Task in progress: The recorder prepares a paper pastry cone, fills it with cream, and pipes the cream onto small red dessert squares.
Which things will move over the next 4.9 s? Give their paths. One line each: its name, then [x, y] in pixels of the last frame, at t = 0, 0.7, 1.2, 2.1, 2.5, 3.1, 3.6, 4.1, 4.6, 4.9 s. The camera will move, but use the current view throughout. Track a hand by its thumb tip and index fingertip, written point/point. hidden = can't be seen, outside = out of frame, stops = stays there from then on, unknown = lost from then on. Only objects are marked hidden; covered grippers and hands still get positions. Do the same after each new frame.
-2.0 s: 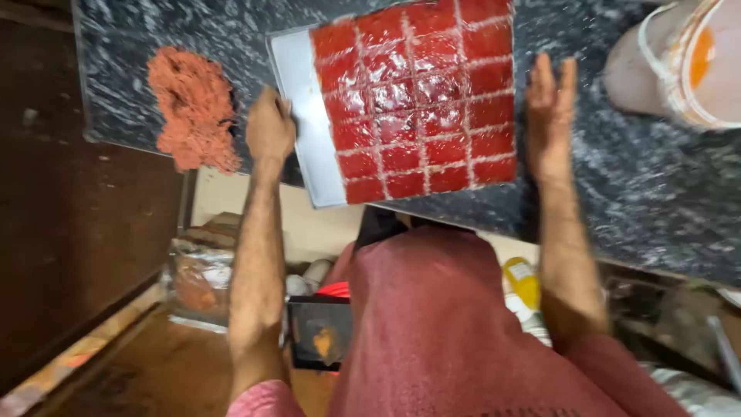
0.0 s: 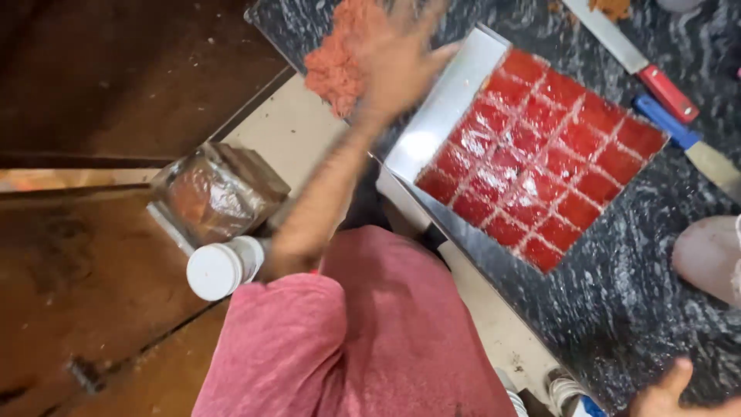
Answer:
orange stringy rag: [342, 56] [305, 23] [318, 14] [349, 78] stops
clear plastic jar: hidden outside outside outside outside outside outside outside [683, 404] hidden
yellow jar lid: hidden outside outside outside [594, 350] [552, 330] stops
white syrup bucket: [711, 257] [711, 257] [711, 257] [711, 257] [711, 257] [716, 315] outside outside [736, 377] [737, 365]
left hand: [462, 67]/[455, 31] outside outside [493, 4]/outside [583, 289]/[644, 223] [638, 404]/[680, 358] [654, 390]/[702, 353] [659, 390]/[701, 347] [649, 372]/[688, 331] [650, 376]/[690, 326]
right hand: [661, 355]/[726, 365] outside outside outside [563, 346]/[631, 360] outside outside outside [669, 404]/outside [663, 403]/outside

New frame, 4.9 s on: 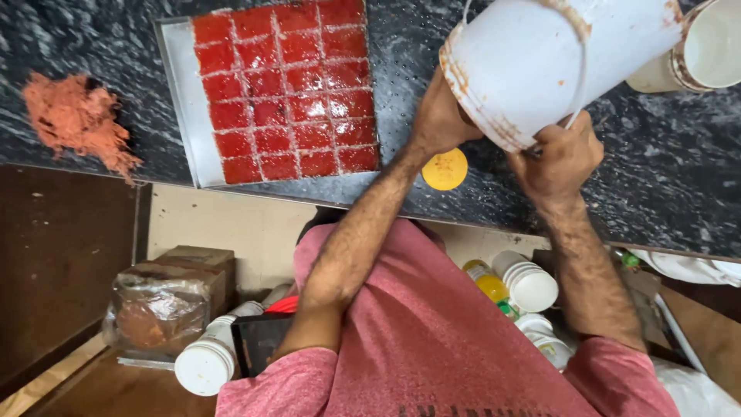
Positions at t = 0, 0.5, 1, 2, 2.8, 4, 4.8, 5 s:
orange stringy rag: [79, 120] [79, 120] [79, 120] [79, 120] [79, 120] [79, 120] outside [36, 255]
clear plastic jar: hidden hidden hidden [477, 101] [438, 121] hidden outside outside
yellow jar lid: [445, 168] [445, 168] [445, 168] [448, 167] [475, 120] hidden outside outside
white syrup bucket: [553, 60] [537, 56] [536, 57] [361, 5] stops
left hand: [492, 126]/[470, 58] [479, 118]/[479, 93] [488, 124]/[481, 87] [481, 135]/[460, 72] [460, 158]/[457, 68] [77, 68]/outside [25, 203]/[39, 188] [94, 205]/[87, 190]
right hand: [506, 136]/[539, 127] [510, 137]/[519, 143] [501, 136]/[520, 141] [443, 176]/[474, 141] [434, 134]/[463, 103] unknown

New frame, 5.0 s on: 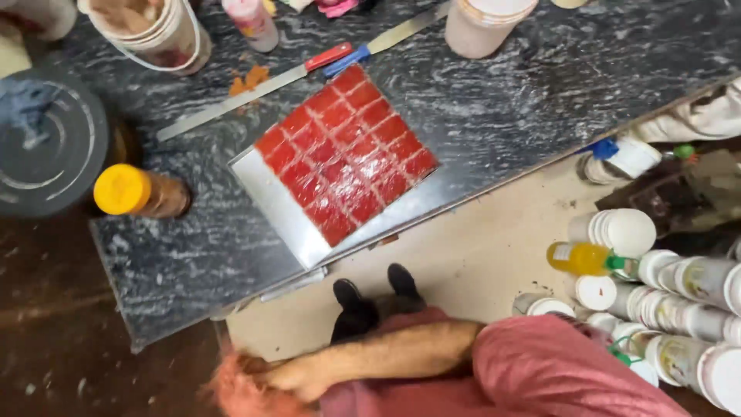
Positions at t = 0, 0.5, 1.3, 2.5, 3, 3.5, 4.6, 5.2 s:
metal tray of red dessert squares: [333, 162] [333, 162] [333, 162] [333, 162] [382, 127] [387, 148] [401, 140] [401, 140]
orange stringy rag: [249, 388] [254, 332] [199, 381] [255, 244] [282, 192] stops
cream-filled piping cone: hidden hidden hidden hidden hidden outside [556, 31] [603, 57]
left hand: [276, 323]/[265, 312] [276, 316]/[247, 314] [211, 351]/[199, 342] [232, 236]/[210, 242] [332, 215]/[314, 210] [317, 188]/[309, 177] [508, 84]/[502, 73] [555, 79]/[571, 64]
right hand: [240, 394]/[225, 385] [267, 310]/[258, 287] [244, 392]/[217, 357] [350, 209]/[331, 209] unknown

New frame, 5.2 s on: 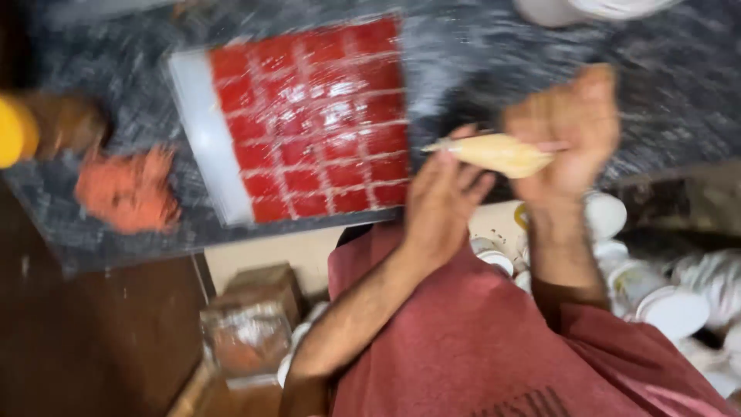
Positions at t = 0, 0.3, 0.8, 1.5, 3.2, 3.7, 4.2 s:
metal tray of red dessert squares: [295, 125] [295, 125] [295, 125] [295, 125] [274, 150] [158, 207] [184, 190]
orange stringy rag: [127, 191] [127, 191] [127, 191] [85, 217] outside stops
cream-filled piping cone: [498, 154] [488, 169] [447, 13] hidden hidden hidden hidden
long red-handled knife: [205, 9] [205, 9] [205, 9] [205, 9] [205, 9] [205, 9] [297, 19]
left hand: [449, 151]/[476, 130] [436, 150]/[458, 133] [223, 216]/[211, 204] [105, 243]/[69, 250] [170, 181]/[174, 186] [68, 242]/[67, 251] [77, 226]/[83, 237]
right hand: [587, 90]/[582, 106] [547, 155]/[543, 138] [459, 8]/outside [91, 209]/[1, 174] [447, 170]/[454, 163] [355, 70]/[357, 66] [337, 50]/[313, 23]

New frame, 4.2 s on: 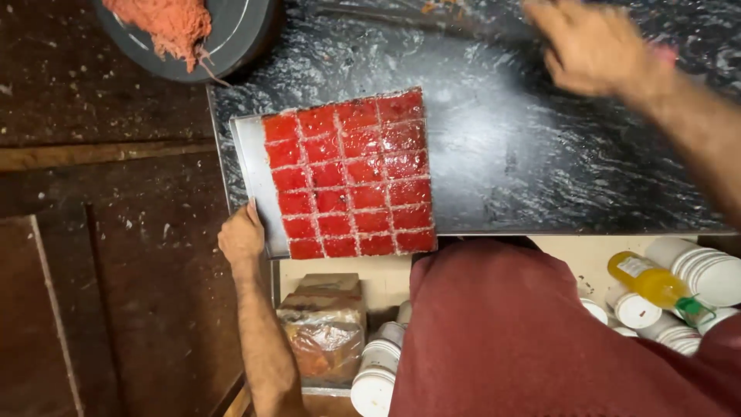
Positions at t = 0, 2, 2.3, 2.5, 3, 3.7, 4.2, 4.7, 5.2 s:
metal tray of red dessert squares: [336, 180] [342, 178] [342, 178] [342, 178] [300, 179] [293, 159] [306, 178] stops
white syrup bucket: outside outside outside outside outside outside outside outside [574, 23]
long red-handled knife: [509, 14] [554, 76] [448, 121] [448, 111] [508, 129] [534, 205] outside outside outside
right hand: [552, 45]/[529, 17] [565, 143]/[579, 115] [486, 173]/[481, 144] [463, 142]/[469, 109] [496, 157]/[518, 131] [539, 245]/[551, 221] outside outside outside

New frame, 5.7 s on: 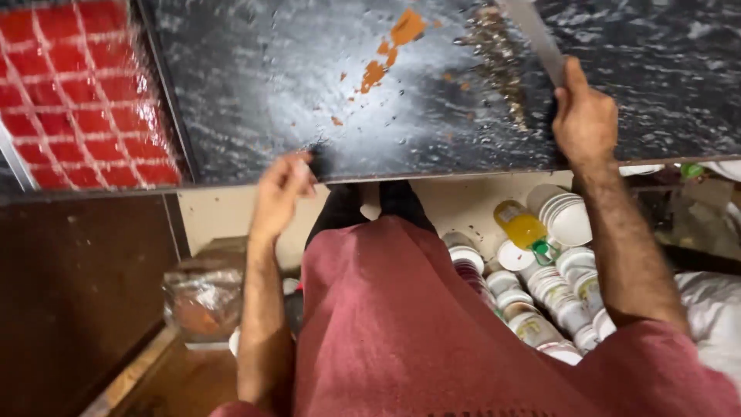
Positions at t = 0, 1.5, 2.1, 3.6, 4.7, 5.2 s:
long red-handled knife: [542, 44] hidden [430, 128] [286, 205] [327, 205] [618, 138]
dark tray of cake scraps: hidden [199, 209] [317, 205] [275, 212] [267, 207] [276, 204]
left hand: [301, 169]/[306, 163] [212, 243]/[217, 238] [294, 231]/[296, 230] [269, 239]/[266, 231] [265, 252]/[264, 243] [280, 246]/[284, 229]
right hand: [559, 89]/[571, 57] [454, 121]/[449, 113] [444, 178]/[450, 156] [335, 220]/[317, 206] [378, 225]/[387, 230] [615, 249]/[628, 225]

